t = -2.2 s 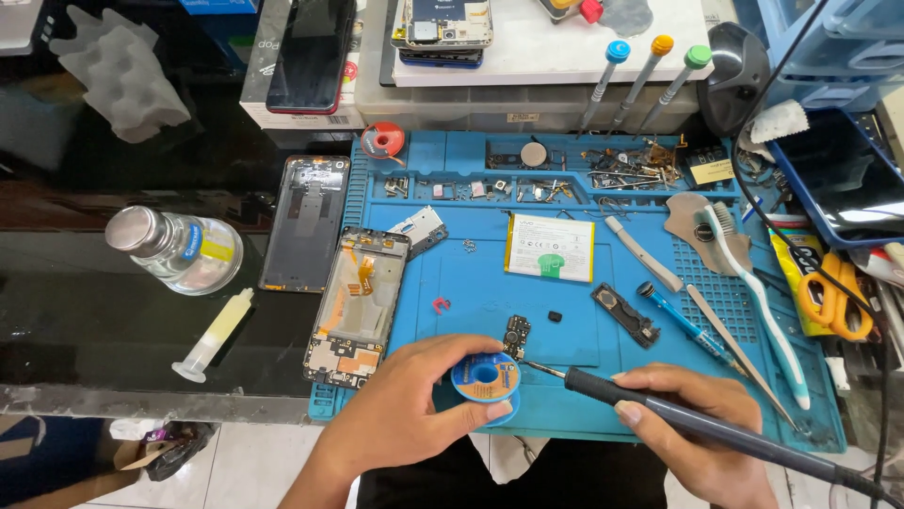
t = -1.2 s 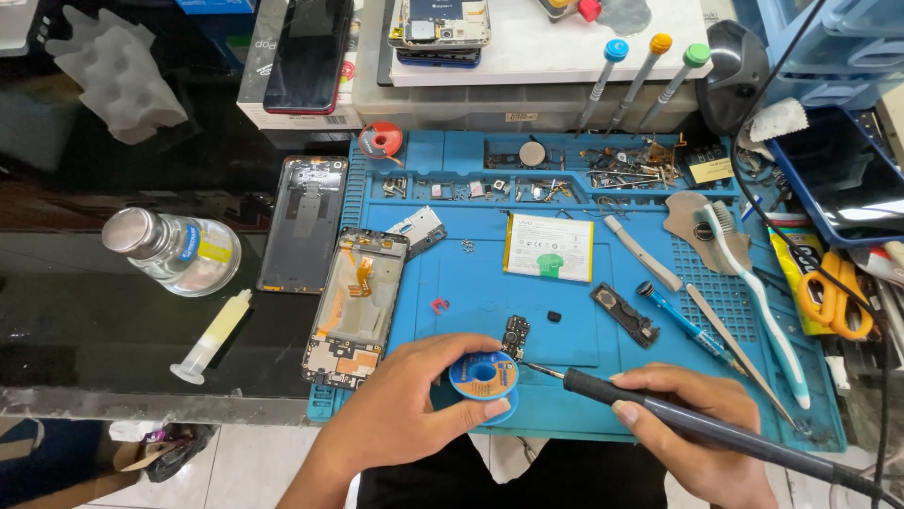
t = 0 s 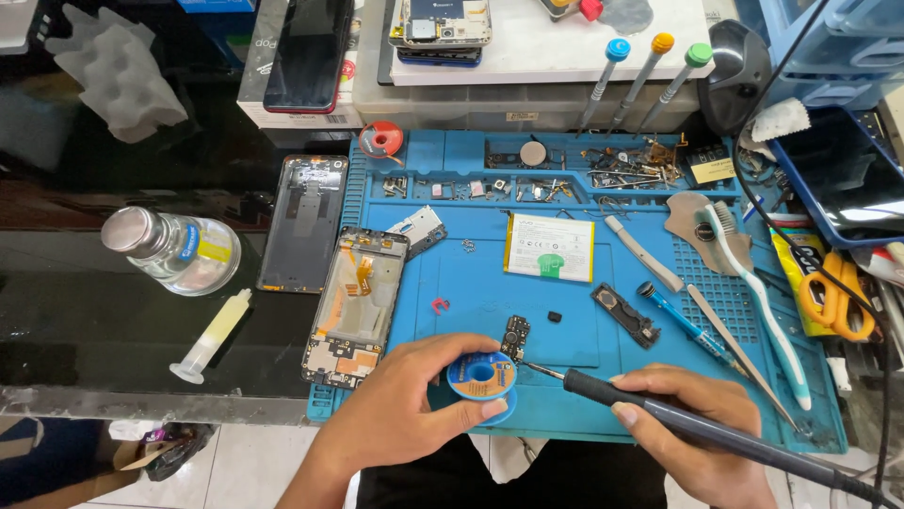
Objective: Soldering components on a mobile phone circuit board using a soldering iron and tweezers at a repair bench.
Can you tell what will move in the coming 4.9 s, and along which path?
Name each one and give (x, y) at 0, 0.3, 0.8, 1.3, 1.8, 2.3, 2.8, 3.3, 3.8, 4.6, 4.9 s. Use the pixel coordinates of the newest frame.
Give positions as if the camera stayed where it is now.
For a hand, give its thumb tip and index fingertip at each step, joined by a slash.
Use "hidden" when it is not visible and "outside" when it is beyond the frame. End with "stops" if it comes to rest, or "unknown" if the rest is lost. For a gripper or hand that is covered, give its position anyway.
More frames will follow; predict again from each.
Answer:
blue solder wire spool: (482, 380) (486, 379) (487, 379) (487, 379) (486, 379) (479, 380) (479, 379) (477, 380) (475, 380) (301, 314) (204, 332)
left hand: (497, 399)/(499, 351) (500, 398)/(501, 350) (504, 398)/(503, 351) (503, 396)/(504, 351) (500, 398)/(501, 349) (495, 402)/(499, 349) (494, 403)/(498, 348) (493, 404)/(498, 349) (489, 407)/(490, 342) (319, 332)/(275, 276) (235, 344)/(157, 306)

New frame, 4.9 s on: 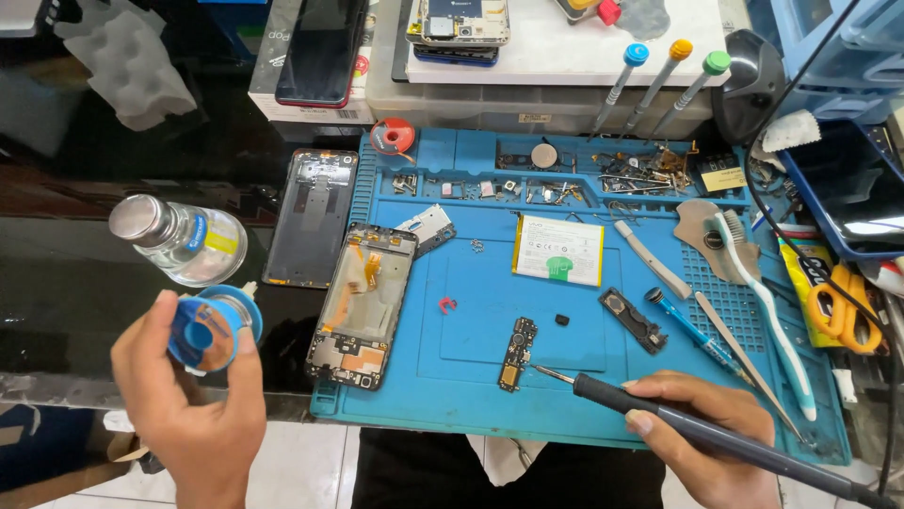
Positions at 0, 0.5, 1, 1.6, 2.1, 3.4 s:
blue solder wire spool: (213, 328) (366, 385) (409, 384) (434, 395) (312, 357) (270, 337)
dark grey soldering iron: (701, 430) (698, 421) (696, 420) (695, 421) (696, 420) (734, 405)
left hand: (242, 341)/(166, 300) (381, 399)/(344, 348) (418, 406)/(399, 345) (437, 419)/(433, 355) (330, 372)/(288, 326) (448, 419)/(445, 403)
right hand: (632, 417)/(628, 389) (631, 405)/(630, 377) (630, 407)/(629, 377) (629, 407)/(630, 378) (628, 407)/(627, 379) (726, 400)/(718, 370)

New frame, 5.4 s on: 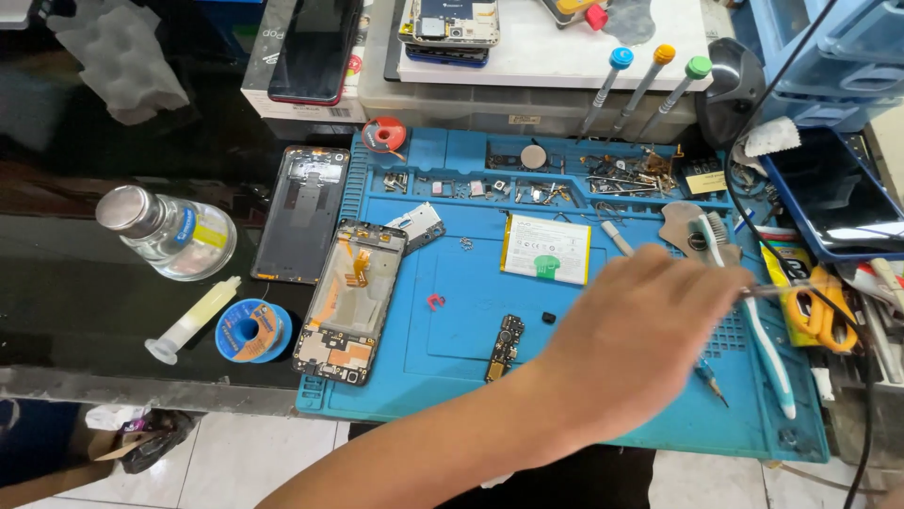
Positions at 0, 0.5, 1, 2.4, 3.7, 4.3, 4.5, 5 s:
dark grey soldering iron: hidden (734, 423) (684, 429) (681, 397) (682, 400) (683, 400) (683, 399) (689, 395)
metal tweezers: (763, 291) (459, 324) stops
left hand: (694, 312)/(741, 286) (462, 328)/(459, 317) (472, 328)/(461, 320) (469, 327)/(459, 323) (471, 329)/(459, 326) (470, 330)/(458, 324) (468, 331)/(458, 328) (467, 330)/(457, 331)

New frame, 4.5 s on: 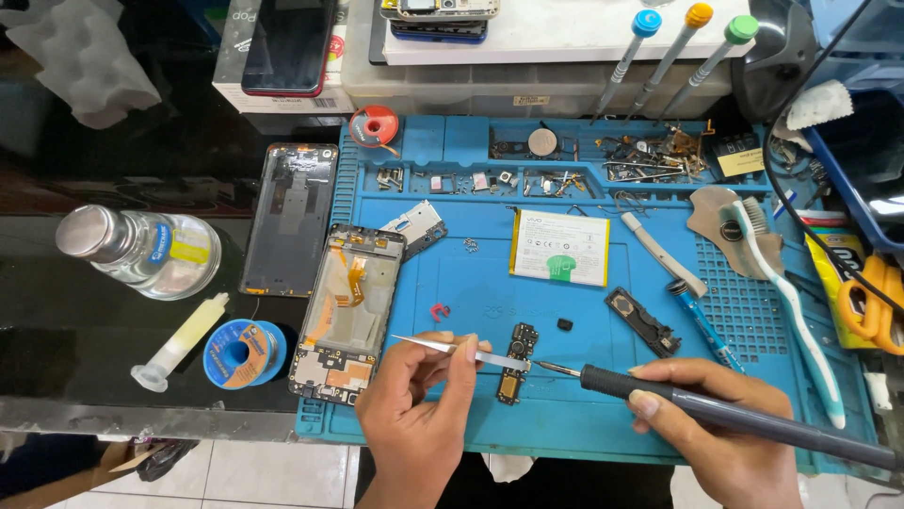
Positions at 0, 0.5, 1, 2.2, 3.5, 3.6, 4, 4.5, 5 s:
metal tweezers: (463, 352) (461, 353) (456, 363) stops

